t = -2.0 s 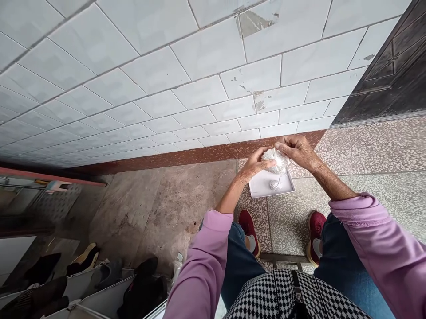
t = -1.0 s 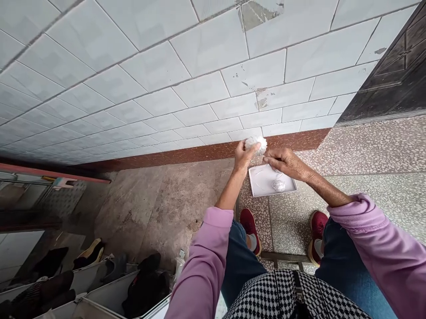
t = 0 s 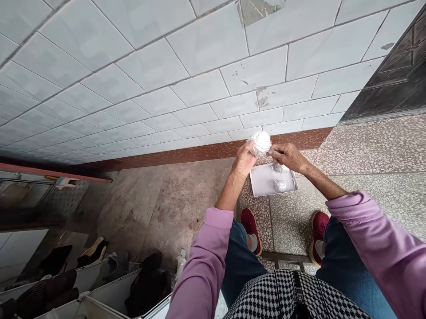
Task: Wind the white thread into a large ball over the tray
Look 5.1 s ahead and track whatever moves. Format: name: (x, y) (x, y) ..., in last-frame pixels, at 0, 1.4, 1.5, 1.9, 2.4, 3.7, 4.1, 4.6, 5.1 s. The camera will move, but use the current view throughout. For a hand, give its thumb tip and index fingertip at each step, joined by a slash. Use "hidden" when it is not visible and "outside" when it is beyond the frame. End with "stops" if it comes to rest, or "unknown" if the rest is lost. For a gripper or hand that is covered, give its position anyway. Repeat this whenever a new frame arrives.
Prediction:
large white thread ball: (260, 144) (262, 144) (259, 143) (264, 149) (278, 164) (275, 161) (280, 164) (257, 145) (273, 159)
left hand: (255, 139)/(256, 138) (257, 142)/(260, 140) (254, 140)/(255, 140) (272, 152)/(263, 144) (282, 163)/(278, 156) (278, 161)/(275, 152) (276, 163)/(278, 152) (257, 143)/(252, 139) (274, 156)/(273, 149)
right hand: (267, 152)/(276, 160) (268, 148)/(279, 156) (265, 155)/(276, 163) (271, 150)/(282, 159) (275, 146)/(288, 153) (272, 151)/(285, 157) (274, 146)/(286, 151) (264, 162)/(275, 168) (271, 152)/(283, 156)

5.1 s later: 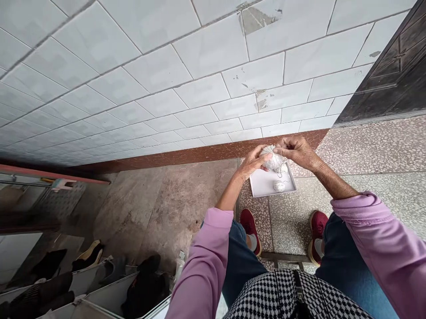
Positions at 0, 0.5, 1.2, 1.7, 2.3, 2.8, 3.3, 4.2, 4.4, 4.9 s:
large white thread ball: (272, 158) (279, 163) (258, 146) (272, 157) (280, 164) (269, 150) (262, 149) (269, 150) (261, 147) (256, 147)
left hand: (273, 155)/(272, 149) (277, 164)/(280, 152) (261, 146)/(253, 140) (274, 153)/(274, 148) (281, 164)/(282, 154) (265, 146)/(267, 144) (270, 151)/(260, 143) (265, 148)/(268, 143) (256, 143)/(259, 141) (264, 151)/(255, 140)
right hand: (270, 150)/(281, 155) (272, 145)/(284, 150) (265, 161)/(276, 166) (272, 147)/(283, 153) (271, 147)/(283, 151) (269, 147)/(278, 153) (265, 156)/(275, 162) (274, 147)/(282, 154) (271, 152)/(279, 159) (266, 158)/(278, 165)

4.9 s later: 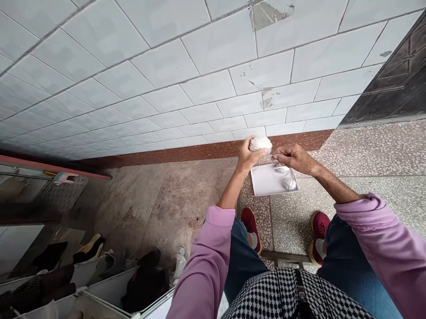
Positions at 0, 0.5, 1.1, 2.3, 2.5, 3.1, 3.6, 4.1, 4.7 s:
large white thread ball: (260, 145) (277, 162) (269, 147) (277, 160) (277, 160) (262, 144) (270, 156) (281, 159) (262, 145)
left hand: (268, 149)/(259, 138) (284, 165)/(282, 157) (263, 138)/(267, 137) (284, 162)/(279, 152) (285, 162)/(278, 150) (262, 140)/(259, 139) (278, 159)/(273, 147) (278, 159)/(277, 149) (270, 150)/(258, 137)
right hand: (271, 157)/(282, 163) (273, 153)/(287, 157) (274, 150)/(283, 155) (274, 153)/(289, 158) (276, 151)/(286, 155) (268, 158)/(275, 165) (277, 148)/(291, 154) (278, 144)/(286, 148) (268, 159)/(281, 164)

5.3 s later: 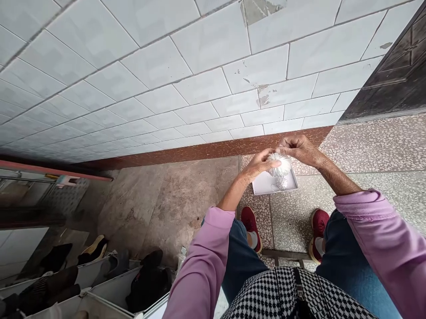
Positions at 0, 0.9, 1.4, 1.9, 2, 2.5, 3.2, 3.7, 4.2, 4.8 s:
large white thread ball: (279, 164) (263, 148) (278, 165) (262, 143) (259, 143) (270, 155) (271, 151) (261, 145) (276, 166) (263, 143)
left hand: (281, 163)/(279, 154) (269, 149)/(259, 140) (279, 162)/(282, 156) (257, 139)/(261, 135) (256, 140)/(256, 136) (275, 156)/(273, 145) (263, 145)/(272, 140) (263, 143)/(255, 138) (277, 164)/(279, 157) (256, 138)/(259, 136)
right hand: (273, 150)/(287, 153) (269, 156)/(281, 162) (275, 149)/(288, 154) (269, 151)/(281, 156) (268, 156)/(279, 161) (273, 147)/(285, 153) (274, 145)/(282, 150) (268, 156)/(281, 162) (270, 154)/(285, 157) (272, 149)/(281, 154)

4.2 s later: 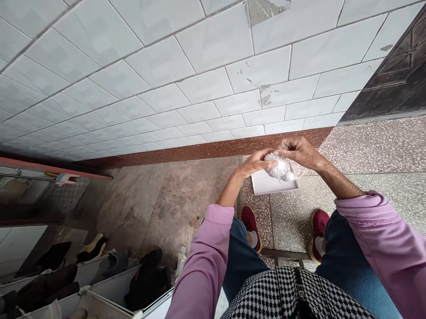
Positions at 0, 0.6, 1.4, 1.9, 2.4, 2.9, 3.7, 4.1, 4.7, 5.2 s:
large white thread ball: (277, 165) (264, 143) (273, 157) (277, 158) (262, 144) (272, 153) (277, 153) (266, 144) (259, 141) (272, 158)
left hand: (278, 163)/(280, 157) (258, 138)/(261, 135) (278, 158)/(276, 147) (280, 156)/(276, 146) (258, 139)/(257, 139) (276, 151)/(270, 144) (271, 151)/(274, 142) (262, 144)/(257, 136) (259, 139)/(256, 137) (277, 159)/(275, 152)
right hand: (272, 153)/(287, 156) (274, 148)/(282, 154) (272, 149)/(292, 154) (275, 144)/(285, 148) (268, 159)/(276, 165) (274, 147)/(286, 156) (275, 142)/(283, 148) (265, 152)/(274, 153) (266, 154)/(269, 159) (277, 142)/(286, 151)

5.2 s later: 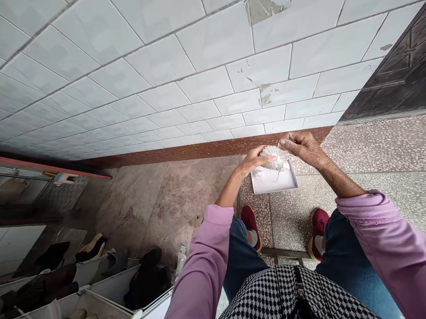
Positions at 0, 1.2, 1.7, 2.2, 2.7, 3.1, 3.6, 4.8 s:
large white thread ball: (272, 157) (271, 155) (279, 164) (262, 144) (269, 155) (280, 160) (261, 143) (262, 142)
left hand: (277, 158)/(275, 151) (275, 153)/(273, 149) (281, 160)/(281, 158) (257, 140)/(260, 136) (275, 153)/(271, 146) (278, 158)/(279, 150) (259, 138)/(256, 139) (254, 133)/(262, 132)
right hand: (277, 141)/(286, 150) (275, 145)/(285, 154) (273, 145)/(286, 150) (269, 153)/(278, 160) (274, 145)/(284, 154) (276, 143)/(284, 150) (269, 155)/(280, 162) (273, 143)/(280, 152)

